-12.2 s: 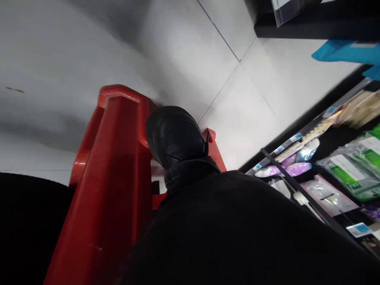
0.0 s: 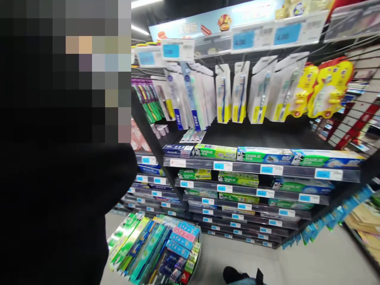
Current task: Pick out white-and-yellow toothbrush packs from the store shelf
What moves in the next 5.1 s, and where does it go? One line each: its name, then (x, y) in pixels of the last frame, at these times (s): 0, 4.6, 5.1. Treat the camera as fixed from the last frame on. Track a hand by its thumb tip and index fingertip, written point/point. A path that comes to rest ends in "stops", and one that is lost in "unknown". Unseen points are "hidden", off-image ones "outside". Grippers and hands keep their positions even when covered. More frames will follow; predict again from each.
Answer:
bunch of white-and-yellow toothbrush packs: (286, 90) (291, 96) (311, 93)

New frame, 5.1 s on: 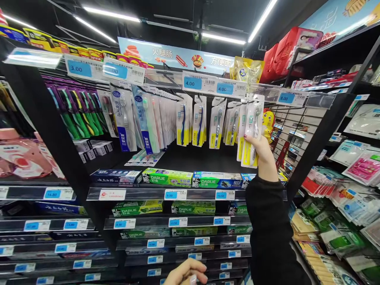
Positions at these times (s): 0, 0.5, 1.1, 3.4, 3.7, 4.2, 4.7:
bunch of white-and-yellow toothbrush packs: (251, 131) (254, 131) (265, 134) (286, 130) (270, 136) (233, 191) (188, 232)
right hand: (243, 136)/(244, 130) (248, 135)/(248, 131) (258, 135)/(258, 134) (282, 122)/(279, 124) (266, 132)/(266, 130) (230, 201)/(229, 194) (187, 239)/(189, 228)

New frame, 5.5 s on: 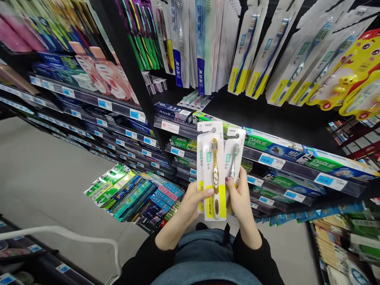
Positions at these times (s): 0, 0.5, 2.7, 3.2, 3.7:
bunch of white-and-yellow toothbrush packs: (211, 170) (212, 168) hidden (204, 174) (203, 175)
white-and-yellow pack with grey toothbrush: (234, 162) (233, 156) hidden (275, 122) (275, 122)
white-and-yellow toothbrush pack: hidden hidden (317, 67) (319, 66) (339, 68)
left hand: (217, 191)/(220, 181) (209, 180)/(219, 182) unknown
right hand: (227, 177)/(232, 164) (220, 178)/(228, 163) unknown

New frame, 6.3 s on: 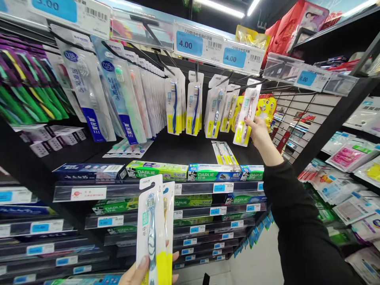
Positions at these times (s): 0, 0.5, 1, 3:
bunch of white-and-yellow toothbrush packs: hidden hidden (148, 253) (167, 254)
white-and-yellow pack with pink toothbrush: (247, 114) (261, 154) (239, 154) (232, 154)
right hand: (243, 118)/(243, 117) (261, 151)/(257, 148) (240, 156)/(240, 152) (233, 155)/(237, 156)

